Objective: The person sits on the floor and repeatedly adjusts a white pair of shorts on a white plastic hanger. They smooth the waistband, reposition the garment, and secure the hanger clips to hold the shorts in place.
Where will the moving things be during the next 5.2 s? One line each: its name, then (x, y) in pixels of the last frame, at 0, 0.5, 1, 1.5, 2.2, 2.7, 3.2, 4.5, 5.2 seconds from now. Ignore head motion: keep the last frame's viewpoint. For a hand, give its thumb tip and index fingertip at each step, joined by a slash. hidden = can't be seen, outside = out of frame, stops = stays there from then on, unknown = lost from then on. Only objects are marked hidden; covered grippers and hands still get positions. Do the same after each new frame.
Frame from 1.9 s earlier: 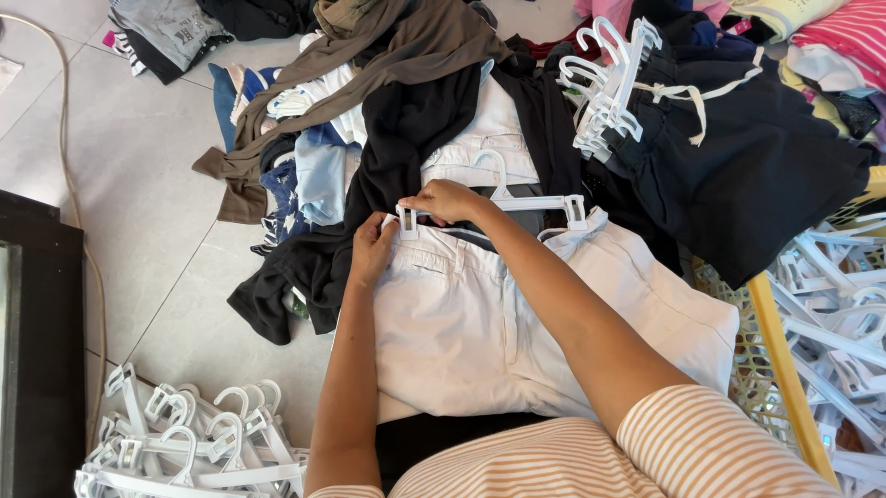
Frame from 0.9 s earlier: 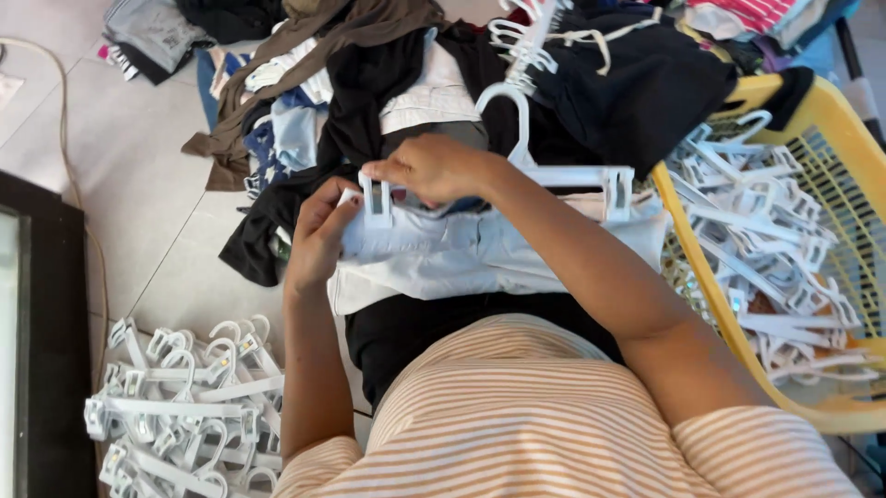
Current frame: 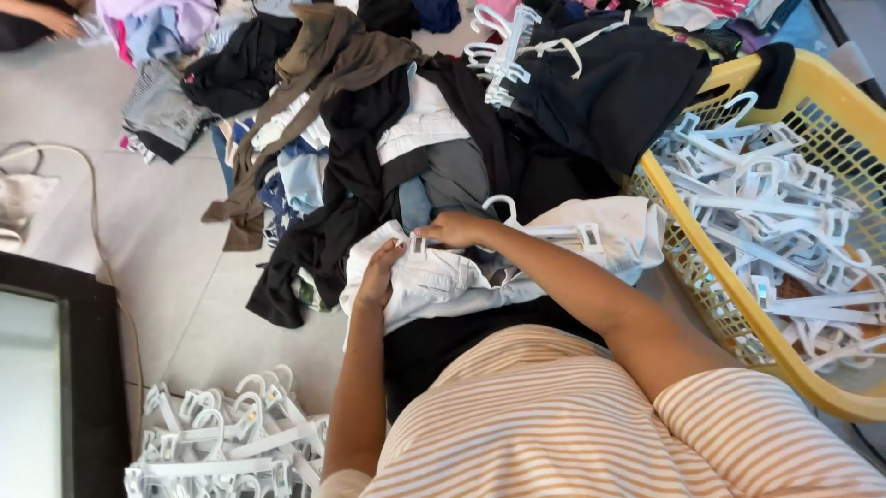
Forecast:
white shorts: (478, 284) (483, 283) (483, 283) (486, 266) (484, 246) (486, 272) (511, 284) stops
white plastic clip hanger: (514, 228) (523, 234) (513, 231) (445, 204) (443, 160) (449, 187) (456, 203) (444, 203) (453, 224)
left hand: (407, 244)/(408, 247) (409, 245)/(411, 248) (400, 242)/(402, 243) (341, 241)/(343, 243) (456, 294)/(430, 253) (464, 325)/(452, 318) (516, 211)/(513, 192) (521, 186)/(508, 189) (526, 219)/(509, 215)
right hand: (417, 232)/(432, 245) (418, 227)/(442, 250) (428, 226)/(433, 214) (541, 234)/(543, 199) (536, 222)/(548, 178) (556, 290)/(571, 300) (514, 206)/(523, 202) (525, 192)/(529, 188) (531, 192)/(537, 199)

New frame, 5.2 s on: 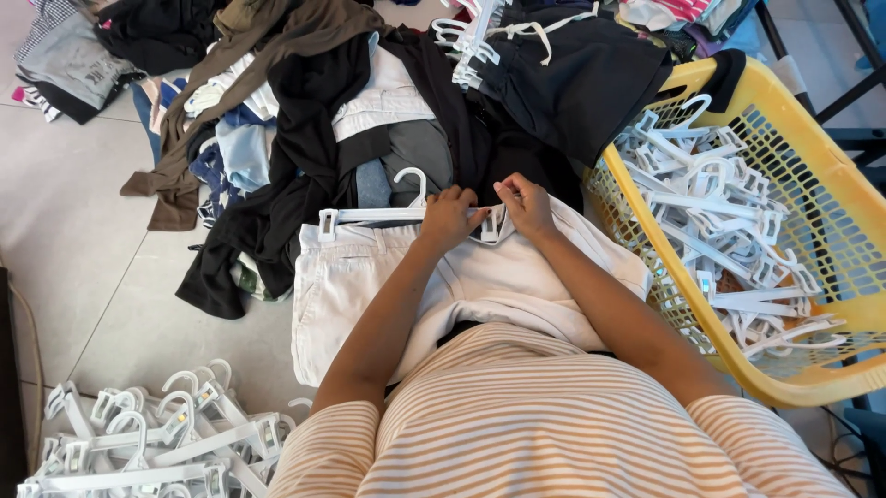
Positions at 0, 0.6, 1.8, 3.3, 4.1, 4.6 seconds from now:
white plastic clip hanger: (414, 213) (415, 209) (412, 194) stops
left hand: (489, 211)/(472, 206) (481, 230)/(473, 231) (469, 214)/(468, 216) (473, 214)/(473, 213) (467, 220)/(459, 213) (467, 213)/(467, 206)
right hand: (496, 185)/(502, 191) (477, 203)/(486, 199) (506, 209)/(508, 179) (513, 200)/(514, 198) (504, 193)/(506, 176) (512, 185)/(519, 185)

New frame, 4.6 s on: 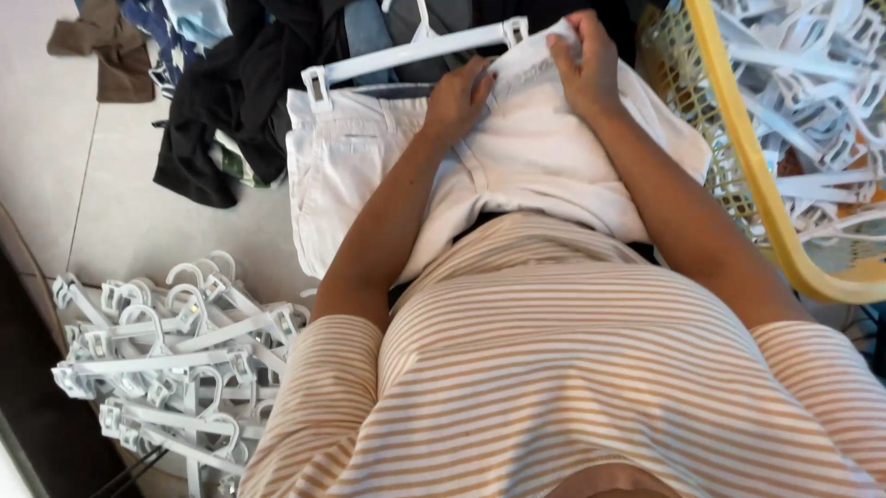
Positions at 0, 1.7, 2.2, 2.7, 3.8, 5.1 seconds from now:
left hand: (491, 77)/(491, 68) (495, 80)/(500, 76) (489, 75)/(492, 75) (503, 82)/(504, 79) (516, 72)/(512, 64) (525, 67)/(530, 52)
right hand: (555, 36)/(564, 35) (566, 61)/(561, 67) unknown

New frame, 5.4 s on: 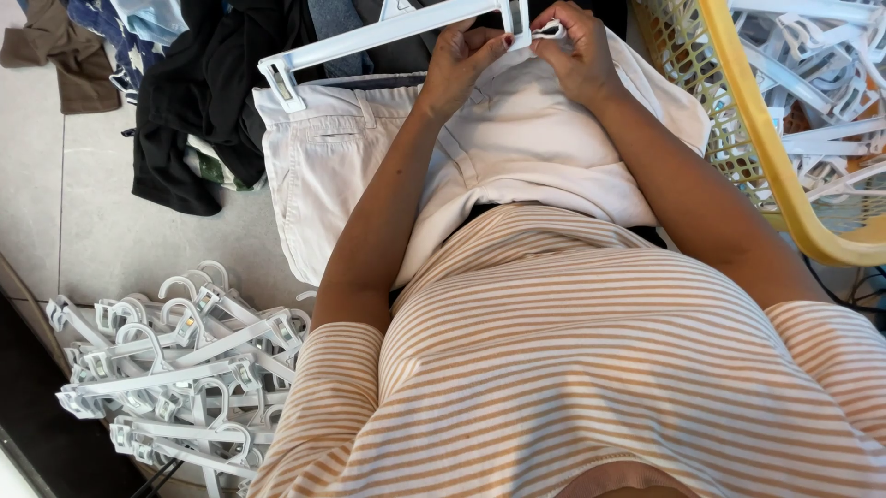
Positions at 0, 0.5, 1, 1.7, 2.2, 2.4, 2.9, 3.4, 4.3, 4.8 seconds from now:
white plastic clip hanger: (397, 28) (396, 31) (381, 29) (375, 35) (377, 38) (378, 40) (380, 49) (386, 50) (352, 62) (349, 60)
left hand: (509, 40)/(510, 18) (507, 46)/(510, 26) (503, 44)/(510, 19) (511, 44)/(506, 18) (513, 48)/(507, 36) (513, 50)/(510, 40) (508, 51)/(506, 43) (510, 57)/(508, 45) (505, 42)/(508, 32) (506, 48)/(509, 37)
right hand: (532, 43)/(533, 34) (548, 21)/(533, 6) (544, 24)/(528, 24) (547, 21)/(535, 34) (544, 26)/(540, 31) (544, 33)/(537, 34) (541, 40)/(530, 35) (534, 46)/(526, 38) (524, 52)/(532, 48) (528, 52)/(534, 31)

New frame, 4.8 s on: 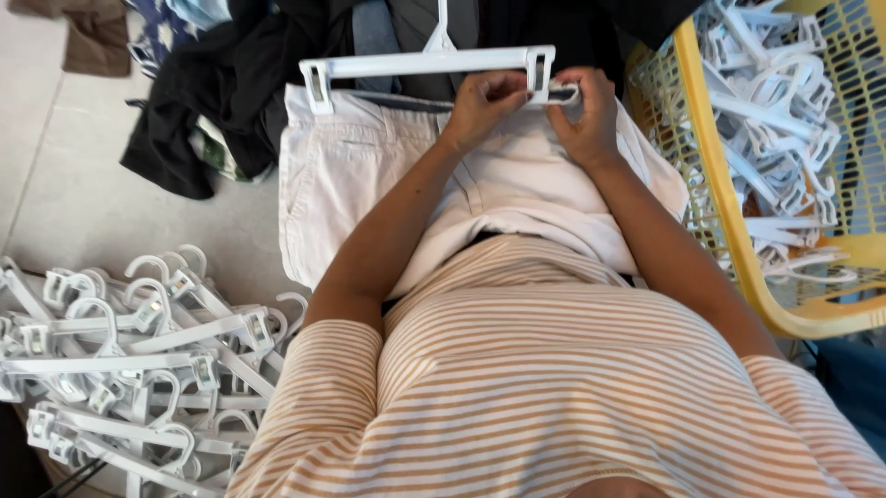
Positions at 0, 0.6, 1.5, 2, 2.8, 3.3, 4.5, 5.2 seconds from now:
left hand: (529, 94)/(533, 85) (530, 97)/(534, 78) (534, 104)/(535, 100) (537, 109)/(533, 108) (535, 122)/(537, 106) (535, 129)/(532, 115) (525, 126)/(532, 118) (528, 126)/(533, 121)
right hand: (550, 101)/(559, 84) (534, 136)/(545, 123) (542, 122)/(549, 115) (543, 120)/(550, 112) (555, 103)/(557, 91) (543, 106)/(547, 104) stops

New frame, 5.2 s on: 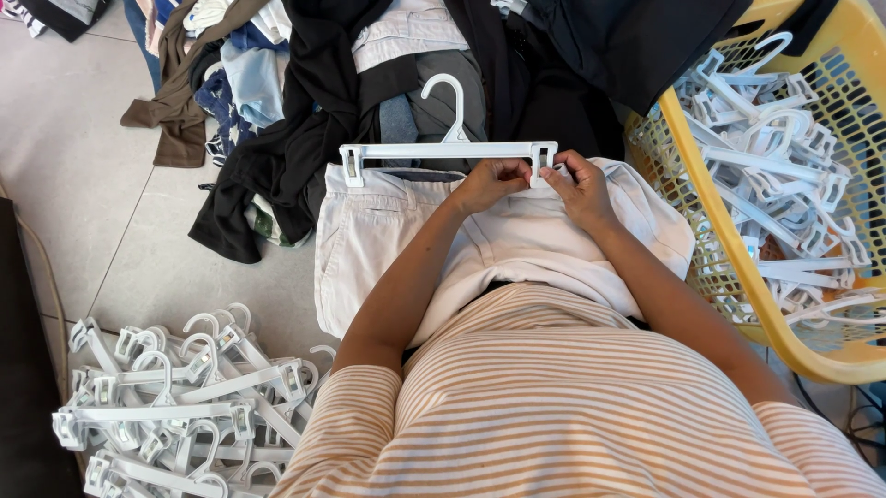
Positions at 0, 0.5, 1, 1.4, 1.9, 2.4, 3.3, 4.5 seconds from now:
left hand: (531, 186)/(535, 181) (537, 188)/(539, 180) (542, 175)/(540, 166) (538, 172)/(537, 162) (537, 171)/(538, 155) (538, 181)/(533, 169) (535, 185)/(526, 189) (538, 139)/(544, 149)

